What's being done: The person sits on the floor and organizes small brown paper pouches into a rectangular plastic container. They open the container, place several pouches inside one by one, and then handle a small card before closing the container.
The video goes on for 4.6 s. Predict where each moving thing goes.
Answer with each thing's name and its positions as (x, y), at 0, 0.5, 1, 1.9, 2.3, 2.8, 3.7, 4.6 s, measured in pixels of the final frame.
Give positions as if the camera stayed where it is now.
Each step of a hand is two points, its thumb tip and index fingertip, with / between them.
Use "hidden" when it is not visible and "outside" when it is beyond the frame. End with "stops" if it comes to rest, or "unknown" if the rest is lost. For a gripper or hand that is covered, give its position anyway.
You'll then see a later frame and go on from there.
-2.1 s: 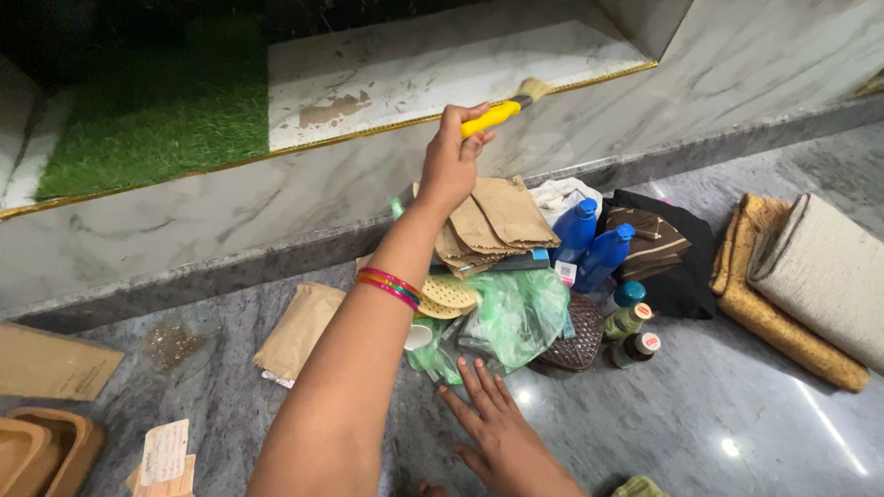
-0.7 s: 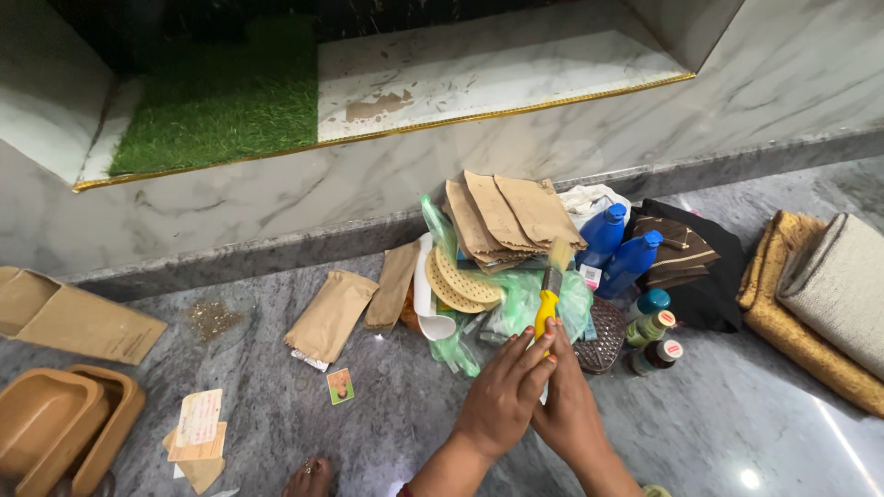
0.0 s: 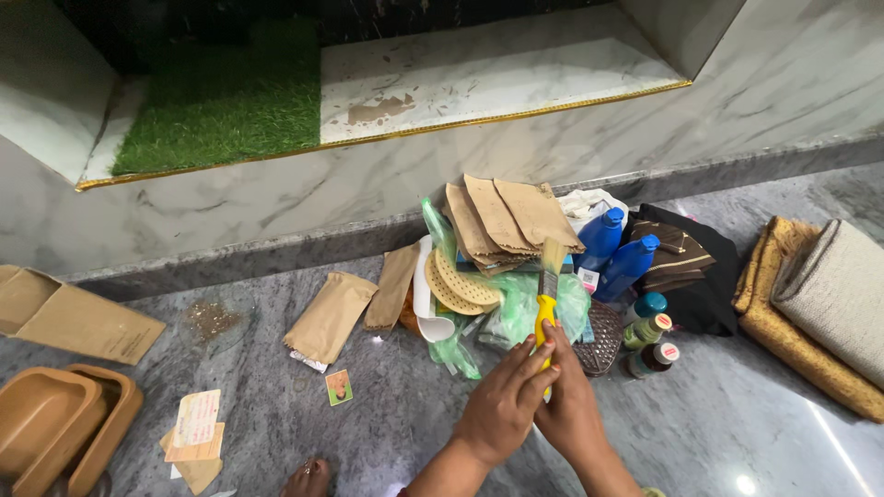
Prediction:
yellow-handled paintbrush: (547, 304) (511, 311) (352, 149) (635, 132) (650, 129) (721, 381) (651, 441) (651, 441)
tan plastic drawer: (41, 424) (41, 424) (41, 424) (41, 424) (41, 424) (41, 424) (5, 432) outside
tan plastic drawer: (110, 421) (110, 421) (110, 421) (110, 421) (110, 421) (110, 421) (97, 417) (72, 382)
left hand: (542, 388)/(553, 366) (523, 387)/(546, 359) (316, 169)/(304, 123) (316, 183)/(303, 136) (320, 184)/(309, 137) (328, 189)/(315, 135) (75, 450)/(6, 444) outside
right hand: (524, 378)/(543, 329) (522, 337)/(529, 312) (384, 140)/(381, 137) (701, 134)/(696, 125) (678, 132)/(688, 119) (726, 385)/(730, 380) (653, 387)/(668, 358) (642, 390)/(657, 363)

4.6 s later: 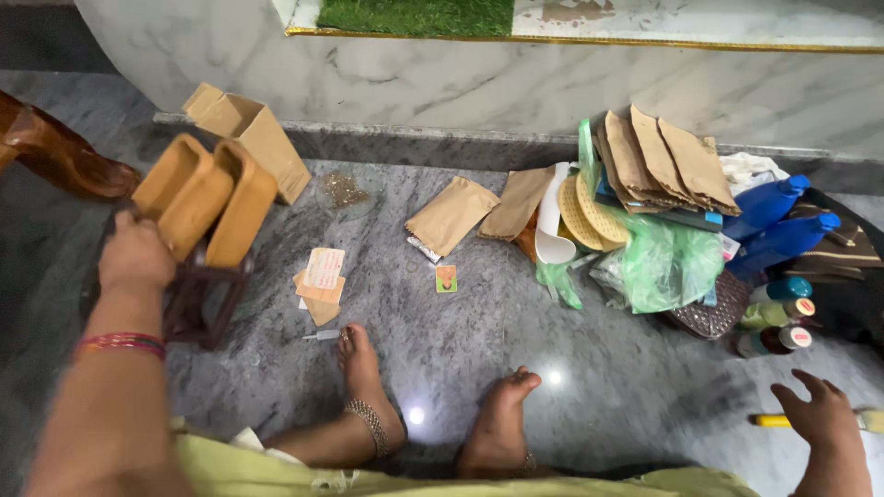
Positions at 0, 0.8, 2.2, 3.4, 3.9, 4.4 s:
dark brown plastic drawer frame: (159, 283) (378, 267) (415, 206) (524, 241) (529, 252) (539, 260)
tan plastic drawer: (180, 191) (487, 295) (452, 230) (478, 250) (492, 262) (503, 268)
tan plastic drawer: (243, 204) (514, 351) (392, 233) (425, 266) (429, 277) (434, 279)
left hand: (170, 240)/(155, 227) (438, 337)/(442, 306) (240, 232)/(248, 221) (381, 287)/(414, 287) (384, 283)/(416, 284) (389, 284)/(421, 284)
right hand: (762, 375)/(790, 355) (724, 348)/(738, 322) (498, 240)/(482, 222) (529, 283)/(510, 271) (539, 284)/(517, 282) (548, 285)/(526, 282)

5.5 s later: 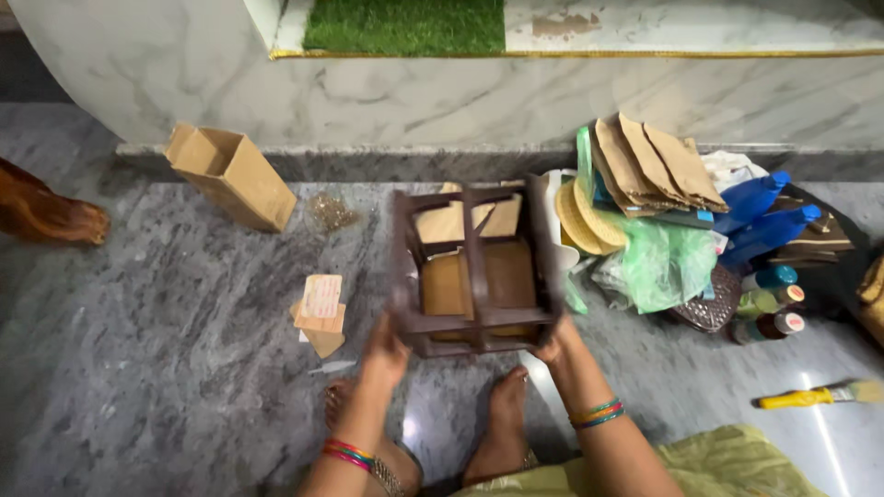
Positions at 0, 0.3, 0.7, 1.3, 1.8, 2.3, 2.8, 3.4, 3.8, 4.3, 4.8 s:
dark brown plastic drawer frame: (472, 269) (425, 288) (396, 313) (392, 308) (391, 310) (387, 311) (361, 311) (362, 305) (362, 308) stops
tan plastic drawer: (507, 283) (538, 277) (491, 298) (483, 307) (461, 313) hidden hidden hidden hidden hidden hidden
tan plastic drawer: (445, 290) (464, 297) (500, 311) (500, 311) (500, 311) (486, 310) (465, 314) stops
brown paper pouch: (511, 215) (511, 215) (511, 215) (511, 215) (511, 215) (511, 215) (511, 215) (532, 203) (514, 271) (579, 333) (550, 315)
left hand: (387, 305)/(400, 304) (226, 278)/(242, 260) (350, 283)/(325, 267) (348, 283)/(330, 275) (349, 285)/(329, 274) (338, 286)/(318, 278) (310, 288)/(290, 279) (309, 282)/(290, 272) (313, 289)/(293, 277) stops
right hand: (543, 285)/(513, 284) (519, 282)/(508, 276) (469, 309)/(475, 290) (514, 303)/(523, 270) (484, 293)/(447, 303) (524, 307)/(536, 284) (492, 265)/(498, 245) (553, 212)/(551, 205) (547, 255)/(543, 241) (607, 308)/(595, 292) (582, 291)/(574, 276)

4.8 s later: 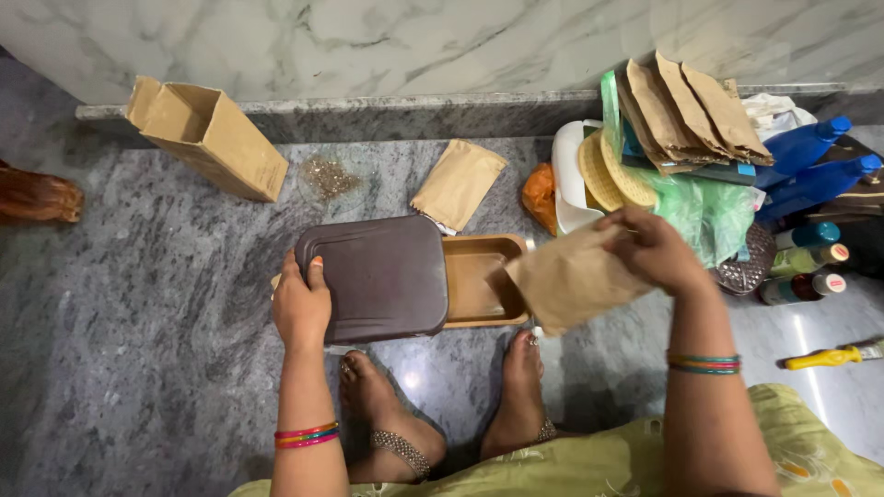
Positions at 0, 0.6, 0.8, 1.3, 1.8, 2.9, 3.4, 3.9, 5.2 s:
brown paper pouch: (577, 277) (473, 278) (478, 279) stops
brown paper pouch: (459, 185) (459, 185) (459, 185) (459, 185) (460, 173) (519, 136) (525, 157) (519, 164) (522, 188)
left hand: (315, 260)/(291, 248) (314, 258)/(290, 246) (315, 259)/(291, 247) (314, 257)/(289, 245) (317, 254)/(290, 240) (317, 250)/(292, 237) (315, 242)/(291, 228) (354, 224)/(306, 189) (500, 195)/(500, 142)
right hand: (612, 249)/(604, 233) (489, 295)/(488, 271) (488, 309)/(471, 293) (476, 209)/(479, 198) (470, 206)/(463, 199) (532, 147)/(544, 149) (548, 175)/(553, 149) (557, 188)/(566, 163) (537, 207)/(546, 170)

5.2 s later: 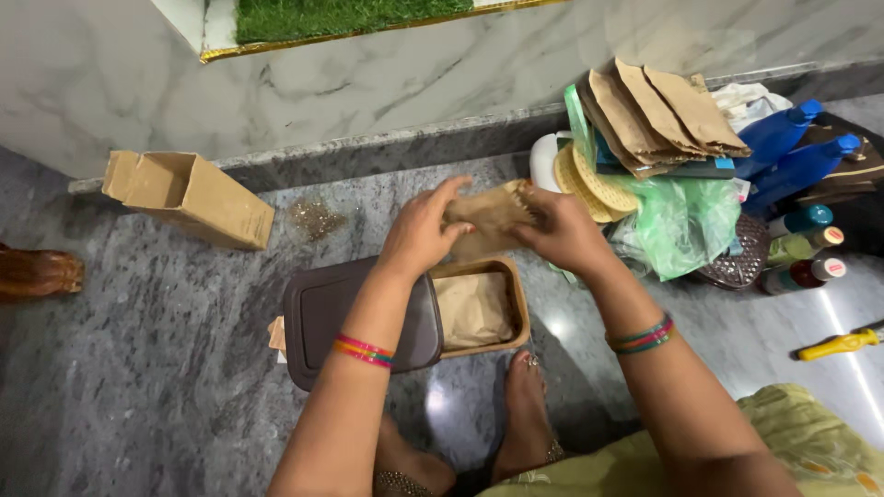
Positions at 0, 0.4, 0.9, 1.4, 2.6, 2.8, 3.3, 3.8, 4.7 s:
brown paper pouch: (489, 221) (487, 293) (463, 310) (464, 310) (471, 307) (471, 307) (471, 307) (471, 307) hidden
left hand: (472, 228)/(465, 178) (370, 261)/(339, 228) (327, 289)/(290, 272) stops
right hand: (511, 235)/(516, 197) (509, 280)/(520, 247) (483, 315)/(498, 280) (469, 341)/(452, 311) (447, 309)/(433, 298) (447, 307)/(432, 295) (456, 300)/(444, 291) (518, 281)/(518, 267) (454, 297)/(434, 306)

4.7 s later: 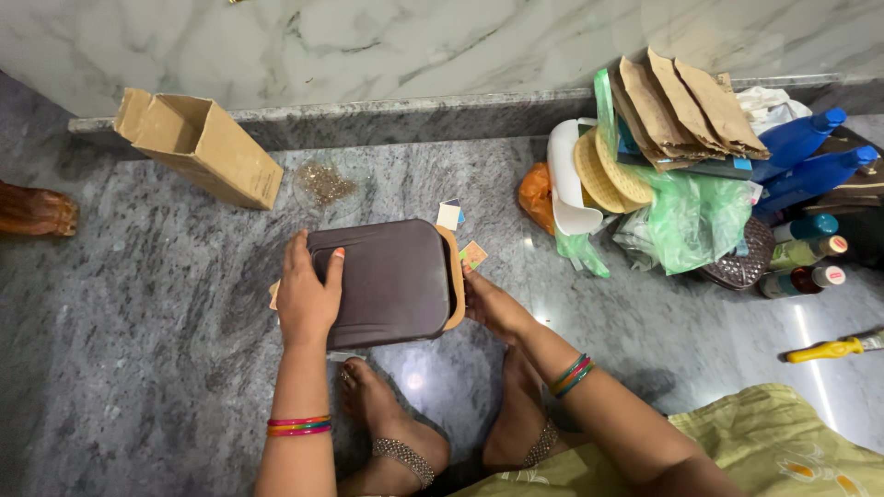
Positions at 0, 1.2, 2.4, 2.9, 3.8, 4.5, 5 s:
tan plastic drawer: (452, 277) (498, 272) (494, 278) (502, 269) stops
stack of brown paper pouches: (688, 108) (688, 108) (688, 108) (688, 108) (686, 100) (701, 85) (672, 75)
left hand: (339, 252)/(299, 231) (338, 250)/(307, 229) (339, 250)/(311, 229) (396, 236)/(371, 205) (439, 244)/(414, 214) stops
right hand: (466, 266)/(443, 274) (546, 256)/(539, 236) (499, 268)/(501, 256) (600, 199)/(604, 178) (698, 141)/(718, 133) (656, 159)/(691, 128) (629, 150)/(667, 120)

